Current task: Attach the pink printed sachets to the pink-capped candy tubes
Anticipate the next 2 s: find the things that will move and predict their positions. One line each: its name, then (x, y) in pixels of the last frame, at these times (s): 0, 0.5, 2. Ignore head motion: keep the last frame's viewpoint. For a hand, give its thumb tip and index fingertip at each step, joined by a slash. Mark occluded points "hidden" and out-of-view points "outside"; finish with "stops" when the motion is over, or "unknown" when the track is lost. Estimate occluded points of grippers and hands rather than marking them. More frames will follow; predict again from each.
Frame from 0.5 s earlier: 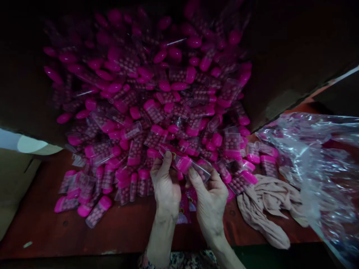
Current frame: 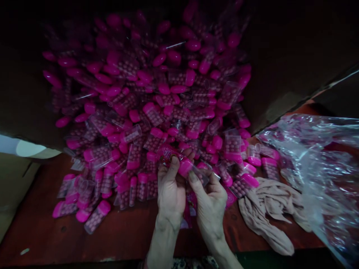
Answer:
pink printed sachet: (171, 156) (171, 152) (185, 158)
pink-capped clear candy tube: (195, 172) (198, 172) (204, 174)
left hand: (178, 157)/(183, 153) (184, 158)/(196, 161) (194, 168)/(193, 171)

